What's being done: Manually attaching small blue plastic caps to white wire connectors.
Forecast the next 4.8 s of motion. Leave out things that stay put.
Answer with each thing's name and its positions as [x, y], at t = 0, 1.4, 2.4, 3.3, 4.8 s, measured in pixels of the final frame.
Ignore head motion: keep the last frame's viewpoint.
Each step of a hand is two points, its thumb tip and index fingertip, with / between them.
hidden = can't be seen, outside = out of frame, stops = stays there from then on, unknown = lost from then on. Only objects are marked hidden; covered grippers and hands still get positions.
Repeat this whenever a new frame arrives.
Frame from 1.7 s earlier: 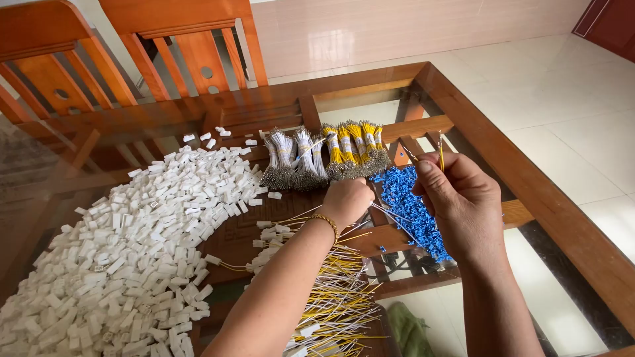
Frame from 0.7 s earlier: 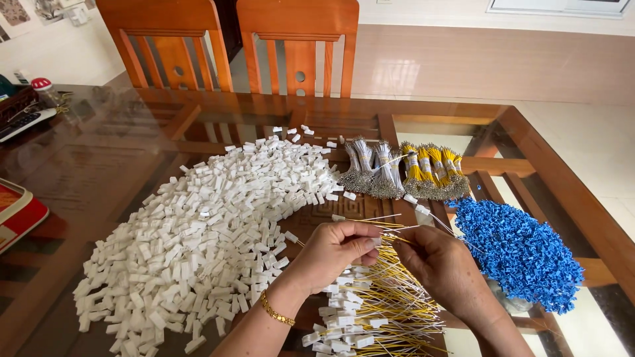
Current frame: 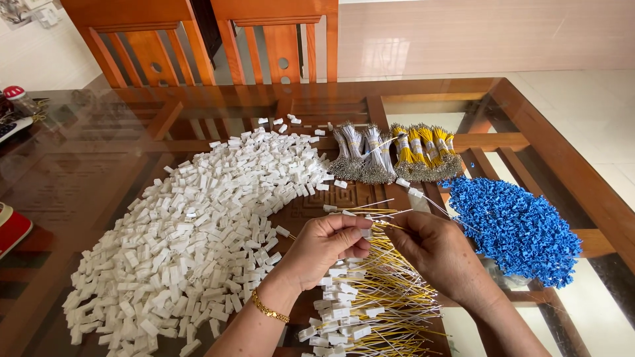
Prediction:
white connector with white wire: [365, 233] [347, 224] hidden hidden hidden
white connector with white wire: [416, 192] [416, 192] [394, 197] [370, 234] hidden
yellow wire: hidden [483, 169] [430, 197] [389, 229] hidden
left hand: [361, 234]/[371, 227] [351, 240]/[352, 236] [387, 206]/[395, 196] [367, 243]/[372, 229] [388, 180]/[386, 186]
right hand: [393, 238]/[394, 241] [475, 179]/[460, 179] [421, 210]/[419, 205] [387, 244]/[392, 241] [457, 188]/[453, 184]

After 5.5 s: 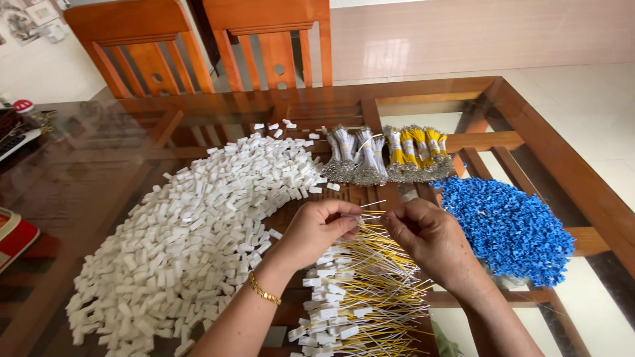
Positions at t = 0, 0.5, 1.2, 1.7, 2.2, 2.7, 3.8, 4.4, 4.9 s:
white connector with white wire: [355, 218] [354, 228] [355, 232] [359, 233] [358, 232] [361, 235] [362, 232] hidden hidden
yellow wire: [379, 215] [368, 227] [368, 228] [370, 230] [370, 229] hidden hidden hidden hidden
left hand: [353, 222]/[361, 211] [352, 232]/[358, 223] [354, 235]/[360, 226] [356, 230]/[361, 223] [353, 232]/[360, 224] [355, 234]/[360, 228] [357, 227]/[361, 222] [313, 247]/[313, 220] [297, 233]/[301, 221]
right hand: [388, 226]/[390, 227] [378, 237]/[382, 240] [377, 239]/[371, 237] [378, 241]/[377, 238] [379, 241]/[382, 237] [373, 242]/[375, 238] [368, 237]/[369, 239] outside/[319, 318] [344, 334]/[335, 270]

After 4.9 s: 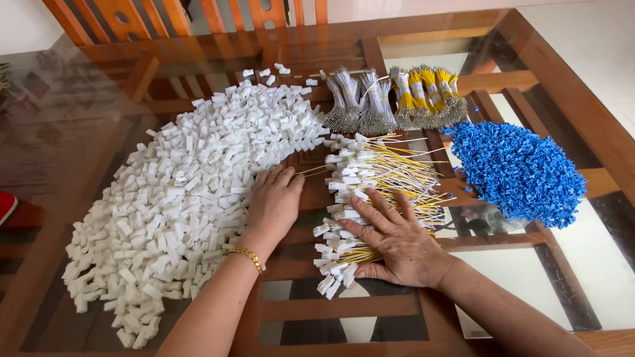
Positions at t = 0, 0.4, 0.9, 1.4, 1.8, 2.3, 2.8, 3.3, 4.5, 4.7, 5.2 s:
white connector with two wires: [282, 177] [283, 174] [272, 169] [296, 178] [332, 191] [364, 207] [353, 204] [381, 211] [368, 212] [372, 257] [358, 314]
small blue plastic cap: hidden hidden hidden hidden hidden hidden hidden hidden [374, 210] [382, 258] [367, 315]
left hand: [301, 186]/[304, 174] [282, 180]/[288, 168] [273, 171]/[271, 168] [254, 148]/[254, 126] [320, 198]/[338, 184] [362, 217]/[367, 200] [347, 205]/[353, 199] [378, 223]/[383, 207] [370, 226]/[374, 206] [374, 267]/[382, 254] [360, 261]/[356, 263]
right hand: [356, 282]/[344, 221] [370, 273]/[352, 214] [461, 197]/[463, 187] [448, 186]/[452, 183] [464, 179]/[462, 181] [468, 182]/[471, 179] [480, 197]/[493, 164] [391, 213]/[387, 202] [405, 224]/[393, 206] [485, 198]/[478, 187] [478, 200]/[481, 201]

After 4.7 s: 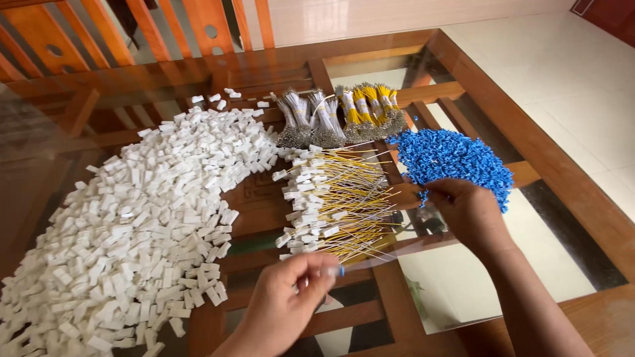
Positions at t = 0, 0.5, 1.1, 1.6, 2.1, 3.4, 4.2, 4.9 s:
white connector with two wires: [331, 271] [325, 331] stops
white connector with two wires: hidden hidden hidden [323, 190] [343, 229] [349, 240] [345, 237] [344, 314]
small blue plastic cap: [341, 271] [334, 330] stops
small blue plastic cap: hidden hidden hidden hidden hidden [355, 233] [348, 232] [351, 315]
left hand: [334, 281]/[342, 266] [323, 275]/[319, 278] [332, 214]/[329, 219] [327, 199]/[331, 188] [337, 242]/[340, 227] [352, 255]/[352, 236] [342, 245]/[345, 234] [340, 321]/[342, 313]
right hand: [433, 199]/[427, 189] [429, 200]/[432, 201] [416, 214]/[409, 207] [398, 216]/[387, 212] [362, 229]/[355, 221] [358, 245]/[356, 233] [362, 253]/[349, 236] [409, 184]/[406, 168]

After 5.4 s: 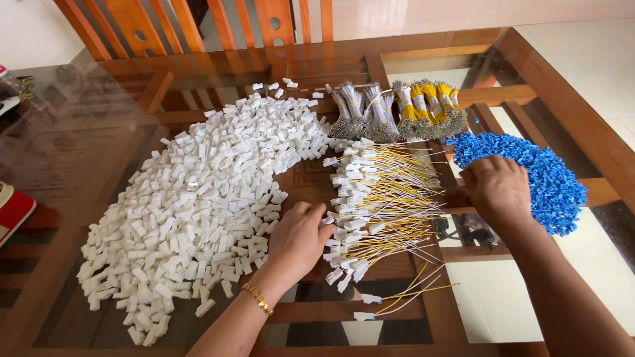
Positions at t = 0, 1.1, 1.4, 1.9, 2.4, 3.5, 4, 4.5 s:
white connector with two wires: hidden [381, 209] [393, 226] [399, 227] [402, 228] [370, 294] stops
small blue plastic cap: hidden hidden hidden [405, 223] [405, 225] [380, 296] stops
left hand: [331, 225]/[321, 207] [386, 216]/[381, 207] [400, 238]/[402, 224] [399, 242]/[398, 215] [399, 239]/[394, 221] [357, 253]/[354, 241] [361, 230]/[353, 226] [358, 230]/[361, 222]
right hand: [464, 174]/[469, 176] [434, 215]/[437, 208] [416, 232]/[410, 221] [414, 232]/[409, 220] [408, 240]/[402, 222] [475, 203]/[483, 204] [481, 202]/[490, 197] [465, 210]/[468, 203]

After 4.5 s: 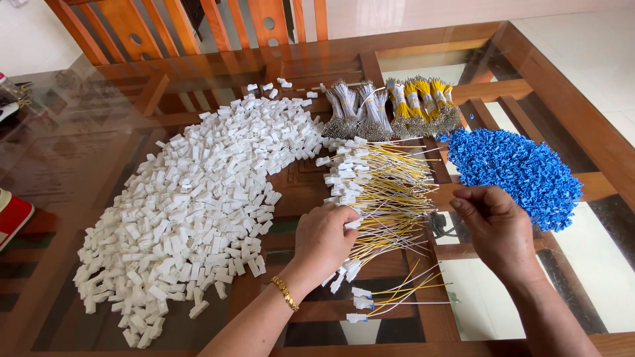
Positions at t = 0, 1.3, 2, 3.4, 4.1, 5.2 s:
white connector with two wires: [352, 223] [377, 224] [380, 286] [373, 293] [373, 293] hidden
white connector with two wires: hidden hidden hidden [358, 222] [377, 242] [367, 293]
small blue plastic cap: hidden [381, 219] [389, 287] [383, 294] [383, 294] hidden
small blue plastic cap: hidden hidden hidden hidden [383, 237] [378, 298]
left hand: [350, 230]/[353, 221] [379, 237]/[384, 219] [381, 293]/[384, 285] [362, 240]/[354, 227] [387, 256]/[385, 244] [368, 280]/[364, 265]
right hand: [457, 207]/[459, 200] [385, 239]/[378, 214] [470, 197]/[479, 198] [417, 237]/[412, 223] [387, 251]/[382, 235] [504, 206]/[492, 206]

